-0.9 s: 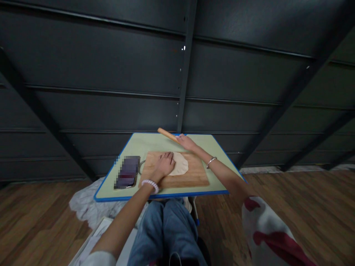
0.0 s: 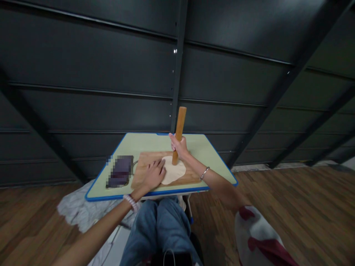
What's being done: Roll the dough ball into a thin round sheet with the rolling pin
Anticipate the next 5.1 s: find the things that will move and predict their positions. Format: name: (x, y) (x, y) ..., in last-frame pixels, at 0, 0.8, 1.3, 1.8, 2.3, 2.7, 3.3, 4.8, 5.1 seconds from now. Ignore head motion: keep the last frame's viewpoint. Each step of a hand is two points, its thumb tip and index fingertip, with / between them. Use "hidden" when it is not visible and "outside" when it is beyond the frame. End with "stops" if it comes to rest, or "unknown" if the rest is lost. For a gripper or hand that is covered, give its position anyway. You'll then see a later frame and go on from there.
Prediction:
wooden rolling pin: (178, 139) (170, 142) (183, 145) (182, 142) (170, 162) (169, 154) (167, 154) (169, 157) (170, 159)
left hand: (164, 168)/(165, 161) (163, 169)/(164, 162) (163, 169)/(164, 162) (153, 162)/(157, 150) (165, 161)/(167, 156) (169, 154)/(168, 153) (166, 145)/(164, 146) (167, 153)/(166, 152) (168, 155)/(167, 155)
right hand: (169, 134)/(174, 141) (160, 145)/(166, 147) (175, 140)/(178, 147) (172, 140)/(177, 146) (171, 166)/(170, 160) (170, 153)/(168, 154) (167, 146)/(168, 148) (177, 153)/(177, 154) (178, 163)/(177, 160)

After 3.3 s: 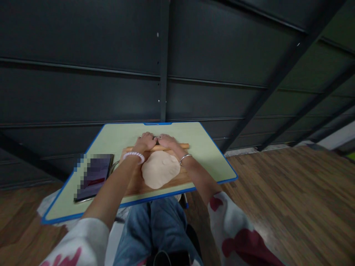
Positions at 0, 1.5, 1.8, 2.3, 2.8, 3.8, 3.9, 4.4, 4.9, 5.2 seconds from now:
wooden rolling pin: (158, 148) (160, 152) (161, 155) (159, 161) (168, 155) (164, 159) (161, 160) (153, 175) (154, 178) (146, 175)
left hand: (156, 137)/(153, 137) (157, 148)/(156, 146) (158, 150)/(157, 149) (158, 156)/(157, 147) (172, 145)/(172, 141) (167, 151)/(166, 150) (165, 154)/(165, 152) (157, 182)/(156, 170) (160, 193)/(156, 174) (160, 186)/(147, 168)
right hand: (157, 138)/(158, 140) (169, 147)/(169, 147) (170, 160)/(169, 156) (173, 175)/(166, 164) (172, 163)/(172, 152) (170, 165)/(171, 154) (169, 168)/(168, 156) (166, 186)/(162, 170) (160, 170)/(152, 165) (143, 163)/(139, 157)

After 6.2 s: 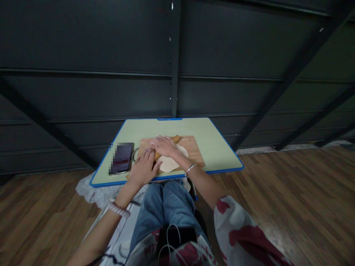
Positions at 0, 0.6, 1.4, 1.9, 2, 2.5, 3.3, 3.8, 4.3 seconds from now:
wooden rolling pin: (156, 155) (161, 158) (161, 157) (159, 110) (159, 120) (163, 160) (160, 159) (161, 157) (162, 152)
pale flattened dough: (170, 161) (170, 161) (170, 152) (171, 121) (171, 125) (173, 153) stops
left hand: (160, 161)/(155, 150) (167, 170)/(164, 153) (163, 160)/(162, 154) (158, 113)/(156, 110) (158, 122)/(159, 118) (168, 165)/(161, 158) (167, 164)/(172, 158) (173, 163)/(174, 151) (173, 157)/(176, 146)
right hand: (151, 144)/(153, 141) (167, 175)/(169, 154) (176, 158)/(175, 149) (180, 115)/(178, 109) (181, 122)/(179, 117) (181, 162)/(179, 154) (178, 157)/(176, 154) (179, 151)/(176, 150) (177, 156)/(174, 148)

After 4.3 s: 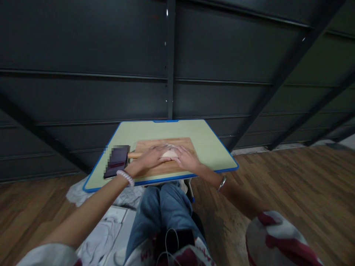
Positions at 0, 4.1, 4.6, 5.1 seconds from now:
left hand: (170, 159)/(173, 147) (171, 158)/(168, 155) (174, 156)/(172, 151) (167, 160)/(166, 153)

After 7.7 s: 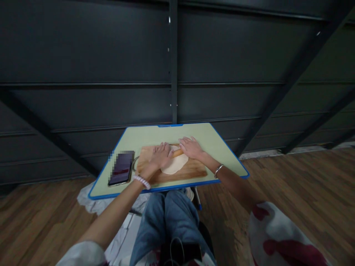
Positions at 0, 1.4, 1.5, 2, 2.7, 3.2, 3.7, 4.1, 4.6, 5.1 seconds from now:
wooden rolling pin: (169, 156) (160, 157) (158, 158) (165, 159) (165, 163) (167, 153) (166, 148) (167, 150) (171, 155) (172, 159)
left hand: (173, 151)/(170, 146) (154, 172)/(152, 163) (154, 171)/(151, 163) (160, 179)/(165, 164) (164, 166)/(167, 157) (170, 149)/(169, 146) (172, 141)/(172, 142) (173, 147)/(173, 145) (173, 157)/(174, 150) (173, 154)/(175, 147)
right hand: (181, 146)/(179, 141) (150, 140)/(150, 141) (150, 139)/(151, 140) (163, 146)/(164, 146) (186, 165)/(182, 158) (176, 149)/(175, 144) (175, 140)/(175, 142) (176, 145)/(175, 146) (175, 167)/(178, 155) (171, 181)/(174, 166)

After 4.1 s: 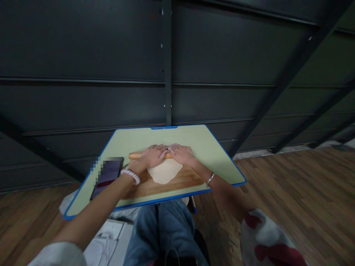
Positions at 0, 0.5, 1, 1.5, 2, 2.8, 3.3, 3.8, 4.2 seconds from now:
wooden rolling pin: (160, 155) (164, 162) (166, 166) (175, 164) (181, 162) (174, 164) (165, 167) (172, 162) (175, 155)
left hand: (167, 152)/(167, 149) (166, 164)/(168, 155) (167, 160)/(169, 152) (179, 155)/(182, 150) (192, 151)/(191, 147) (177, 156)/(177, 149) (164, 171)/(167, 158) (177, 159)/(176, 149) (184, 149)/(181, 144)
right hand: (170, 150)/(169, 150) (169, 176)/(173, 162) (164, 193)/(168, 175) (178, 184)/(180, 170) (190, 181)/(186, 169) (186, 186)/(180, 174) (176, 184)/(176, 172) (184, 171)/(185, 163) (191, 155)/(190, 154)

